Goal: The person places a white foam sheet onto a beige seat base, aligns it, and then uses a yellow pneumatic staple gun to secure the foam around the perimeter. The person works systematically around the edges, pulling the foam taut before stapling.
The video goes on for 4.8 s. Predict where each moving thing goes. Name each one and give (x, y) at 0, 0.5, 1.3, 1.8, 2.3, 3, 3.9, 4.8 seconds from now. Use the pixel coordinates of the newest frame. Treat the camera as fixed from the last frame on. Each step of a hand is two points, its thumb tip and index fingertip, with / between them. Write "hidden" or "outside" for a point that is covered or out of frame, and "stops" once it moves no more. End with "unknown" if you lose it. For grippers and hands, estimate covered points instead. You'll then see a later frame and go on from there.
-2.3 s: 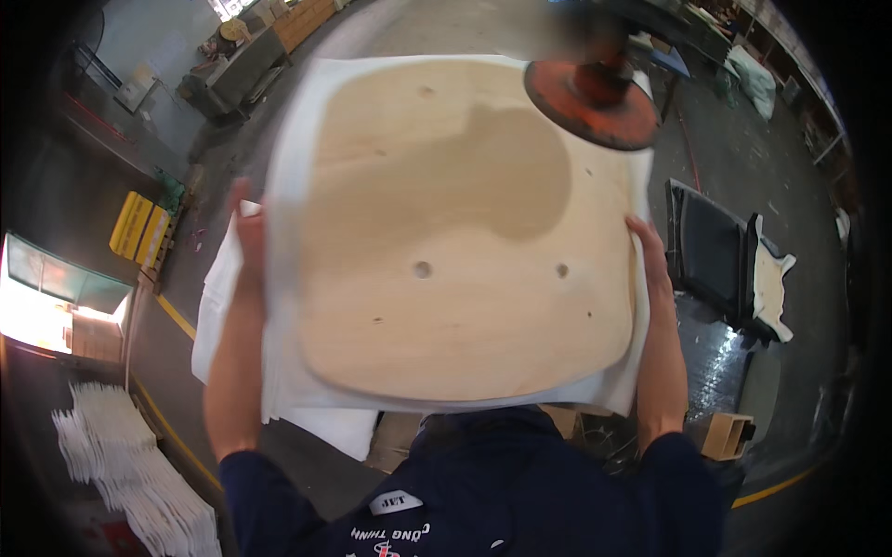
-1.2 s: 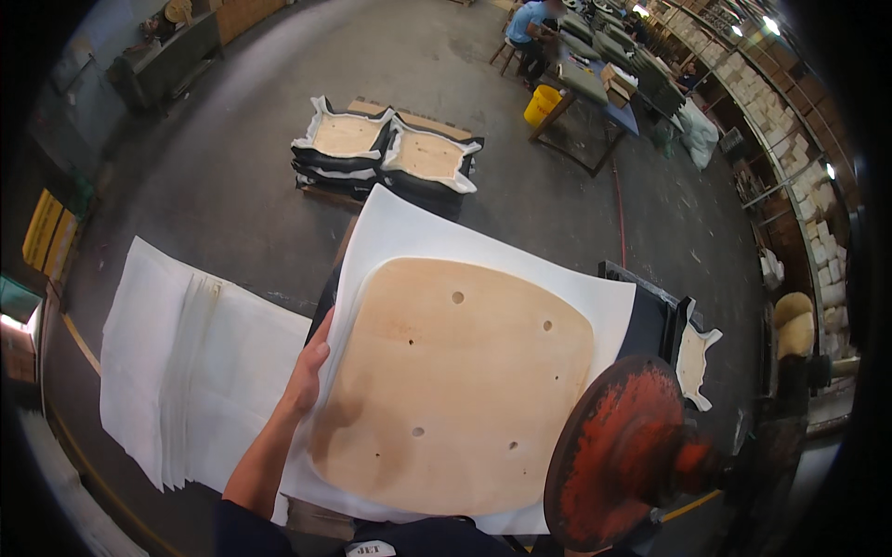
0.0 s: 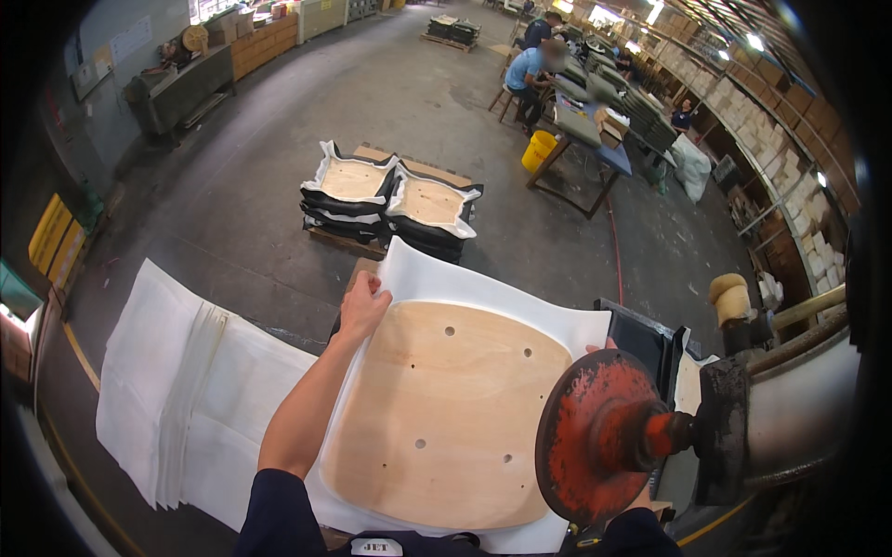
plywood seat base with white foam sheet: (453, 411) (445, 414) (454, 419) (464, 427) (461, 429) (446, 413) (455, 420) (442, 419)
left hand: (386, 292)/(373, 281) (281, 413)/(283, 405) (300, 482)/(310, 478) (298, 481)/(305, 467) (305, 506)/(298, 483) (307, 431)/(300, 414) (329, 414)/(329, 411) (297, 398)/(291, 387)
right hand: (592, 363)/(601, 343) (604, 449)/(605, 438) (562, 497)/(549, 493) (567, 508)/(551, 493) (568, 504)/(569, 476) (588, 427)/(593, 413) (582, 411)/(577, 407) (590, 411)/(581, 412)

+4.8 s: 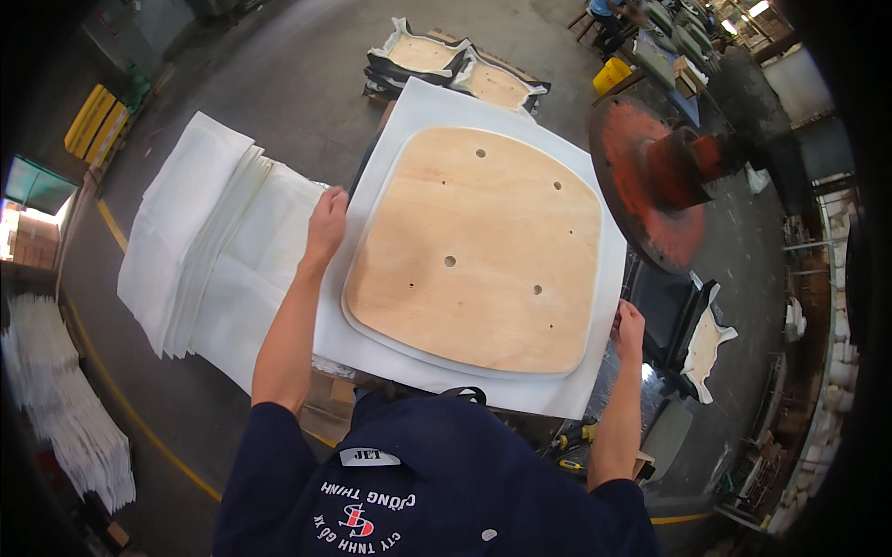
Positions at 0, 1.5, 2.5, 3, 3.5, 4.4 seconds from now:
left hand: (343, 196)/(340, 190) (348, 237)/(348, 249) (319, 280)/(329, 283) (297, 281)/(305, 290) (361, 221)/(347, 208) (363, 207)/(361, 207)
right hand: (621, 302)/(613, 301) (602, 308)/(593, 303) (591, 352)/(583, 347) (595, 370)/(593, 367) (609, 302)/(614, 295) (608, 289)/(607, 285)

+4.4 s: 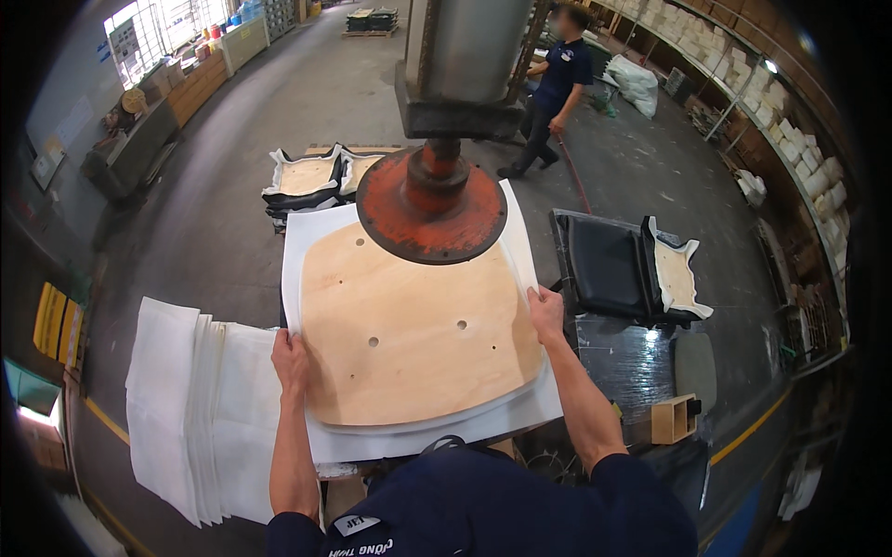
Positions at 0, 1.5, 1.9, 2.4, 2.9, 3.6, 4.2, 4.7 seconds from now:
left hand: (295, 334)/(294, 335) (304, 411)/(305, 403) (309, 409)/(304, 406) (287, 441)/(268, 422) (326, 313)/(302, 297) (328, 310)/(306, 295) (325, 301)/(307, 288) (327, 300)/(310, 285)
right hand: (528, 290)/(528, 288) (567, 350)/(548, 354) (561, 359)/(548, 358) (589, 382)/(593, 358) (509, 290)/(522, 277) (515, 293)/(521, 277) (504, 283)/(515, 272) (503, 287)/(523, 281)

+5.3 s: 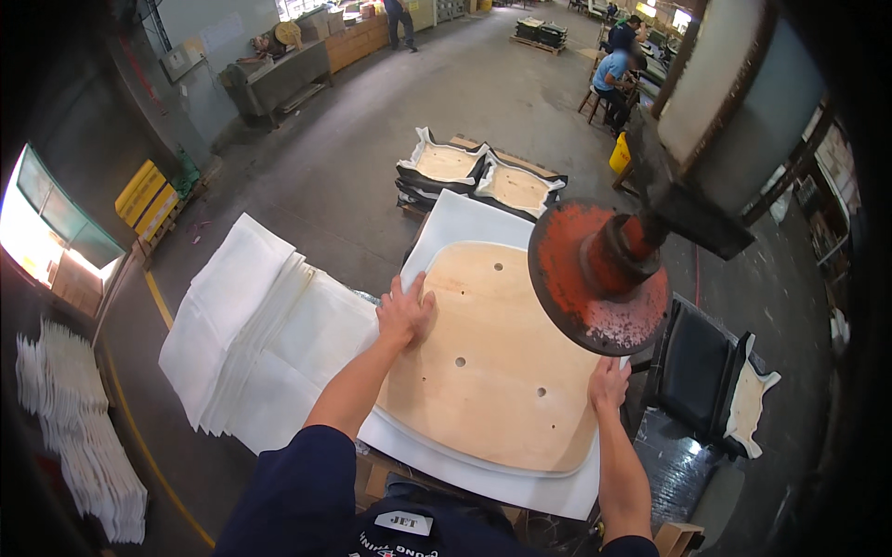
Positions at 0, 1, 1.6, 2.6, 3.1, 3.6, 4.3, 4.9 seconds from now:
black upholstery cover: hidden hidden hidden (448, 474) (453, 476) (449, 463) (442, 455) (452, 455)
left hand: (432, 298)/(420, 276) (430, 293)/(419, 271) (429, 292)/(418, 269) (428, 305)/(427, 281) (429, 308)/(426, 284) (401, 294)/(404, 278) (342, 370)/(348, 377) (371, 396)/(369, 403)
right hand: (607, 358)/(618, 348) (607, 357)/(621, 345) (608, 357)/(623, 344) (592, 365)/(605, 347) (590, 366)/(604, 347) (602, 380)/(617, 363) (460, 465)/(438, 467) (370, 418)/(356, 415)

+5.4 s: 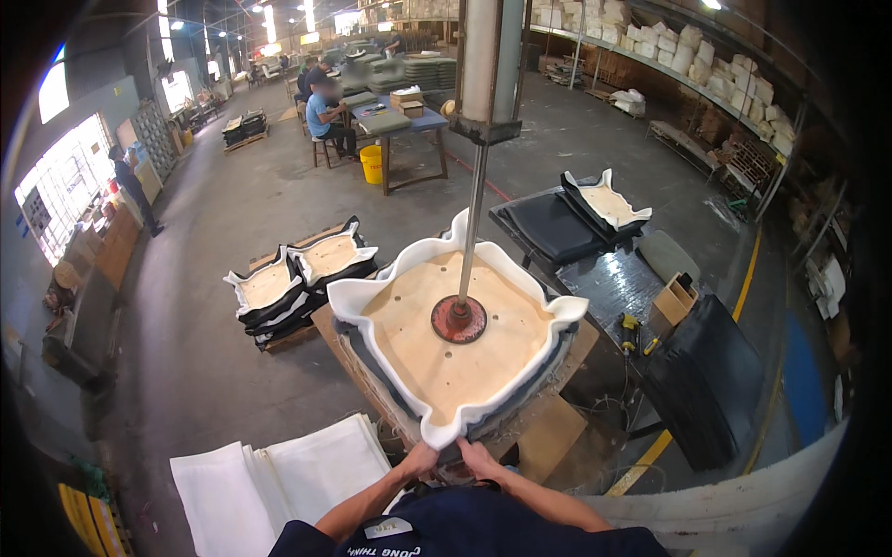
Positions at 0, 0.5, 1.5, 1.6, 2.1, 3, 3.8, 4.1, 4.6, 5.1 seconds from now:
plywood seat base with white foam sheet: (454, 329) (453, 329) (457, 336) (458, 333) (437, 343) (442, 343) (439, 337) (439, 346) stops
black upholstery cover: (524, 394) (526, 389) (522, 407) (512, 407) (459, 432) (432, 430) (452, 427) (457, 434) stops
left hand: (446, 435)/(455, 429) (452, 448)/(452, 465) (438, 458)/(434, 481) (417, 462)/(422, 479) (500, 441)/(510, 446) (540, 404)/(556, 418) (543, 400)/(542, 405) (542, 404)/(553, 414) (537, 397)/(531, 399) (551, 393)/(557, 394)
right hand: (455, 433)/(451, 454) (463, 442)/(463, 465) (487, 439)/(485, 460) (546, 404)/(539, 415) (565, 367)/(565, 368) (550, 384)/(555, 407) (552, 374)/(554, 384) (552, 368)/(563, 383) (539, 357)/(564, 373) (559, 367)/(571, 385)

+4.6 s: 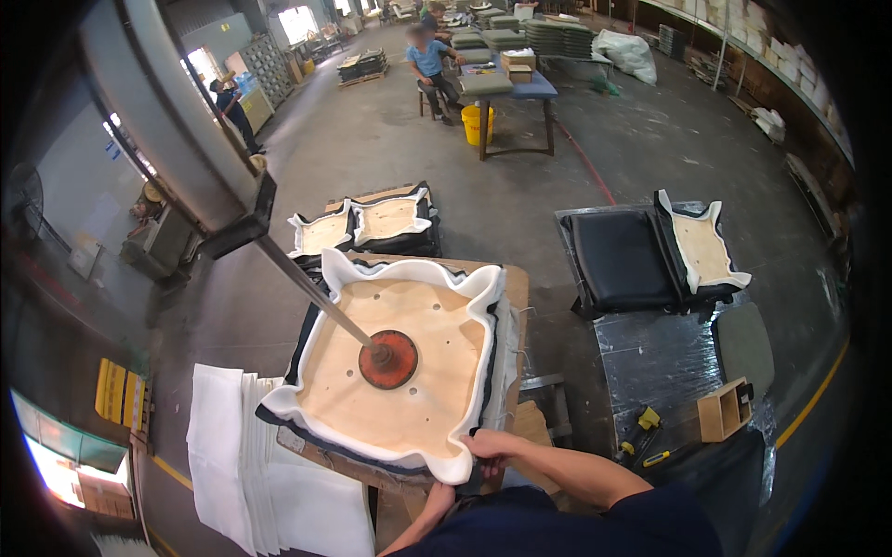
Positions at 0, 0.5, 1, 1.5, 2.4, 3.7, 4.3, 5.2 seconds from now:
black upholstery cover: (351, 458) (359, 456) (356, 463) (361, 460) (395, 463) (411, 459) (479, 439) (486, 297)
left hand: (451, 470)/(455, 463) (460, 475)/(473, 478) (461, 475)/(470, 484) (466, 469)/(474, 484) (425, 459)/(413, 451) (395, 462)/(391, 457) (314, 426)/(314, 427) (404, 490)/(407, 495)
right hand: (462, 437)/(482, 467) (482, 458)/(487, 481) (470, 479)/(468, 494) (488, 467)/(496, 484) (459, 456)/(459, 454) (436, 455)/(432, 451) (499, 401)/(493, 396) (448, 489)/(448, 495)

